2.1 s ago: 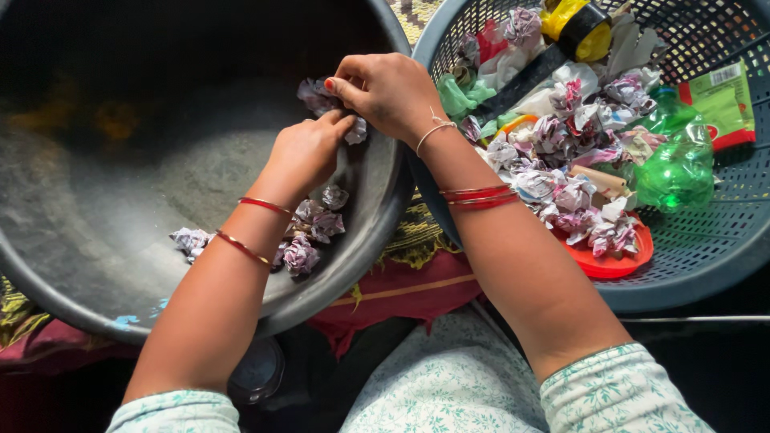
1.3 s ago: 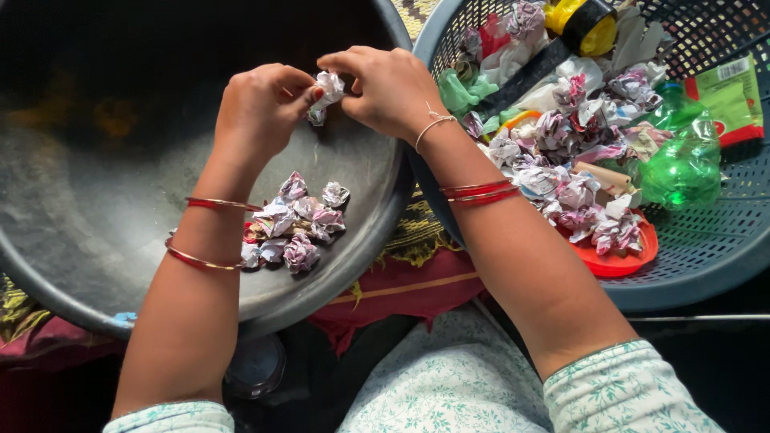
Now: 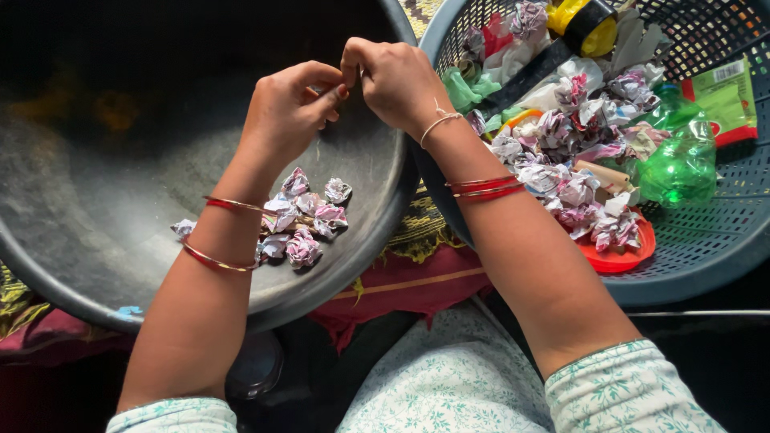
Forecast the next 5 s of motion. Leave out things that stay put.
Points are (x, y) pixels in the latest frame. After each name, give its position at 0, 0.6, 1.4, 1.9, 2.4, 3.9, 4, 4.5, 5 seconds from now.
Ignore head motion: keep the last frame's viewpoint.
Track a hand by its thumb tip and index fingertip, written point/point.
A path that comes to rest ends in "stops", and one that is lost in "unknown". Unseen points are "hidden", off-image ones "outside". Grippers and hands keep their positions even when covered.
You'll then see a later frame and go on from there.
crumpled white paper ball: hidden (368, 69) (333, 58) (272, 52) (606, 72) hidden hidden hidden hidden
crumpled printed paper ball: (327, 107) (327, 107) (327, 107) (327, 107) hidden (335, 80) stops
left hand: (342, 93)/(343, 82) (356, 96)/(362, 47) (338, 72)/(329, 41) (267, 50)/(273, 37) (358, 64)/(365, 13) (328, 78)/(327, 80) (331, 78)/(331, 82) (330, 66)/(335, 72) (343, 99)/(346, 37)
right hand: (362, 68)/(353, 71) (372, 65)/outside (346, 69)/outside (335, 91)/(330, 62) (334, 96)/(347, 74) (338, 100)/(326, 51) (338, 96)/(328, 55) (343, 74)/(349, 68) (337, 67)/(356, 85)

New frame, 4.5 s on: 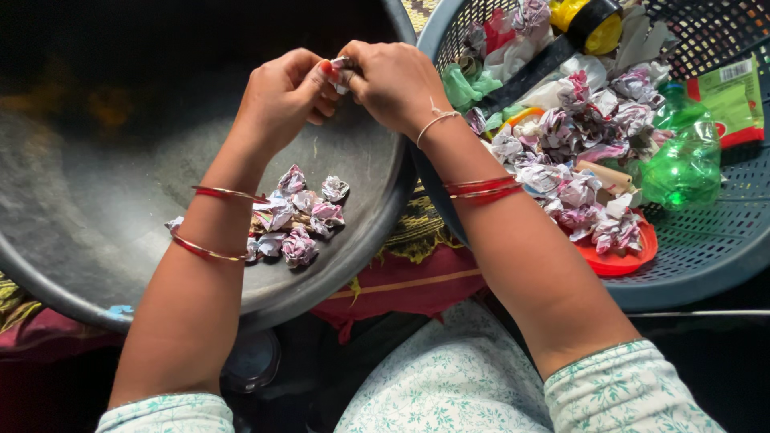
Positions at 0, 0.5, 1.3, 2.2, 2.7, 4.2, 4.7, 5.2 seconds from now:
crumpled printed paper ball: (340, 75) (336, 73) (247, 17) hidden hidden hidden hidden hidden
crumpled whitish paper ball: (308, 85) (308, 85) (308, 85) hidden hidden (336, 88) (337, 86) (336, 70)
left hand: (326, 64)/(332, 70) (340, 98)/(342, 35) (244, 40)/(257, 20) (315, 41)/(324, 33) (302, 117)/(322, 78) (324, 85)/(321, 70) (330, 86)/(326, 73) (328, 64)/(332, 54)
right hand: (340, 72)/(346, 66) (334, 65)/(354, 83) (324, 83)/(338, 87) (327, 84)/(343, 89) (354, 64)/(332, 45) (339, 127)/(320, 65) (330, 114)/(335, 80) (330, 71)/(349, 70)

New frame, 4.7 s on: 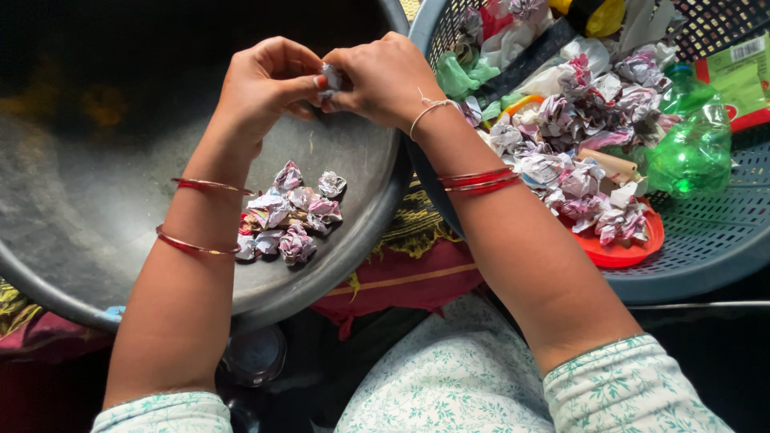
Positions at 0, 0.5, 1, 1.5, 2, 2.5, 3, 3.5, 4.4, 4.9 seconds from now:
crumpled whitish paper ball: (330, 79) (328, 62) (330, 56) (329, 65) (321, 74) (306, 59) (275, 19) (332, 24) hidden hidden
left hand: (323, 79)/(318, 66) (319, 56)/(323, 46) (357, 99)/(336, 32) (356, 96)/(327, 11) (331, 88)/(320, 68) (320, 64)/(298, 64) (295, 23)/(277, 36) (355, 30)/(325, 31) (375, 131)/(350, 37) (361, 111)/(332, 24)
right hand: (323, 108)/(328, 73) (322, 64)/(342, 62) (325, 58)/(355, 77) (327, 37)/(349, 96) (307, 53)/(343, 104) (307, 48)/(338, 92) (342, 6)/(327, 30) outside/(504, 4) (730, 318)/(700, 290) (721, 352)/(703, 323)

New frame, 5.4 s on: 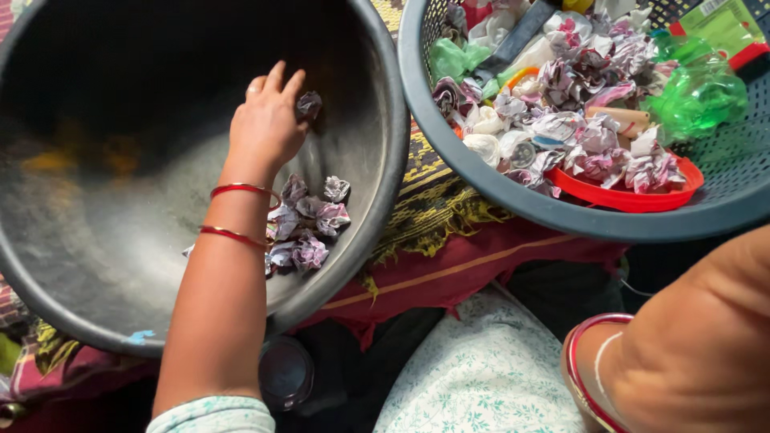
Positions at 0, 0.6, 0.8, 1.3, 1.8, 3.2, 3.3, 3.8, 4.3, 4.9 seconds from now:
crumpled pink-white paper ball: (309, 106) hidden hidden hidden (309, 67) (368, 67) (434, 2) hidden hidden hidden
crumpled pink-white paper ball: (295, 190) (295, 190) (295, 190) (295, 190) (295, 190) (295, 190) (295, 190) (279, 171) (311, 132) (331, 82)
left hand: (306, 124)/(299, 70) (318, 126)/(335, 106) (320, 121)/(329, 117) (316, 123)/(322, 122) (301, 68)/(305, 60) (320, 62)/(331, 92) (313, 54)/(325, 86) (290, 157)/(273, 139) (300, 129)/(303, 116) (323, 70)/(318, 73)
right hand: (731, 282)/(718, 260) (719, 276)/(717, 255) (720, 277)/(722, 257) (728, 271)/(737, 249) (667, 125)/(691, 82) (391, 62)/(380, 48) (457, 26)/(435, 11) (448, 21)/outside (355, 75)/(347, 45) (343, 104)/(326, 45)

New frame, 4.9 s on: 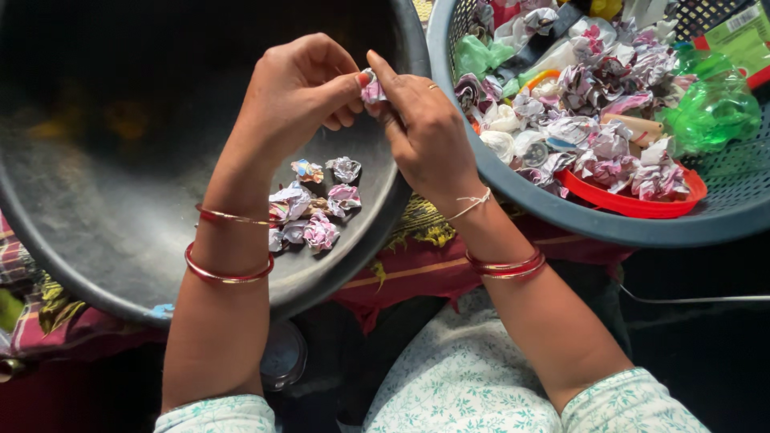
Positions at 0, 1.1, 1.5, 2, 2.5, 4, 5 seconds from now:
crumpled pink-white paper ball: (372, 88) (454, 47) hidden hidden hidden hidden hidden
crumpled multicolored paper ball: (308, 171) (308, 171) (308, 171) (281, 159) (316, 75) (489, 45) hidden
crumpled grey-white paper ball: (343, 168) (343, 168) (343, 168) (343, 168) (343, 168) (343, 168) (332, 154)
left hand: (364, 75)/(357, 77) (321, 137)/(322, 111) (297, 130)/(311, 111) (309, 141)/(293, 133) (357, 85)/(364, 61) (321, 127)/(339, 111) (318, 144)/(332, 135)
right hand: (379, 110)/(370, 51) (447, 71)/(448, 31) (505, 41)/(478, 14) (479, 47)/(468, 16) (407, 65)/(406, 23) (486, 56)/(493, 15) (489, 47)/(465, 29)

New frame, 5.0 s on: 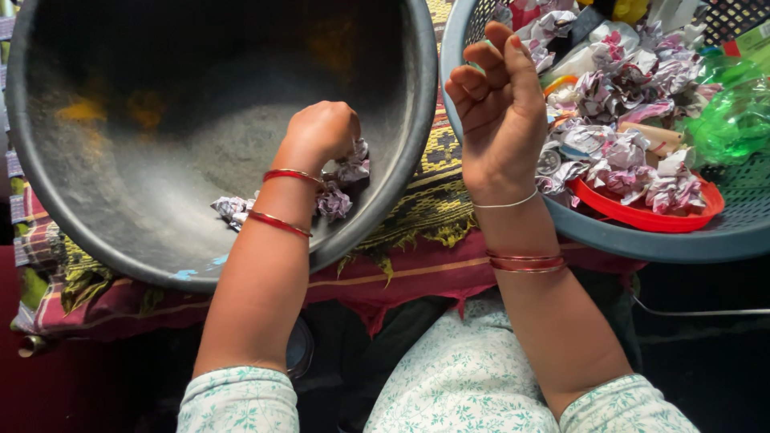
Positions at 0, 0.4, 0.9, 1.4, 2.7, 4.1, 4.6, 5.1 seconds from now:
crumpled grey-white paper ball: (357, 150) (375, 97) (425, 60) (459, 63) hidden hidden hidden hidden
crumpled pink-white paper ball: (354, 171) (354, 171) (354, 171) (354, 171) (367, 71) (457, 64) (529, 36) hidden
left hand: (340, 140)/(354, 133) (363, 102)/(367, 96) (399, 67)/(401, 55) (382, 42)/(384, 46) (359, 74)/(359, 65) (363, 76)/(355, 73) (330, 147)/(330, 119) (315, 172)/(313, 153)
right hand: (521, 50)/(497, 31) (495, 56)/(486, 35) (428, 83)/(430, 36) (467, 59)/(447, 57) (461, 73)/(458, 39) (472, 66)/(443, 81) (508, 53)/(497, 30) (525, 49)/(520, 24)

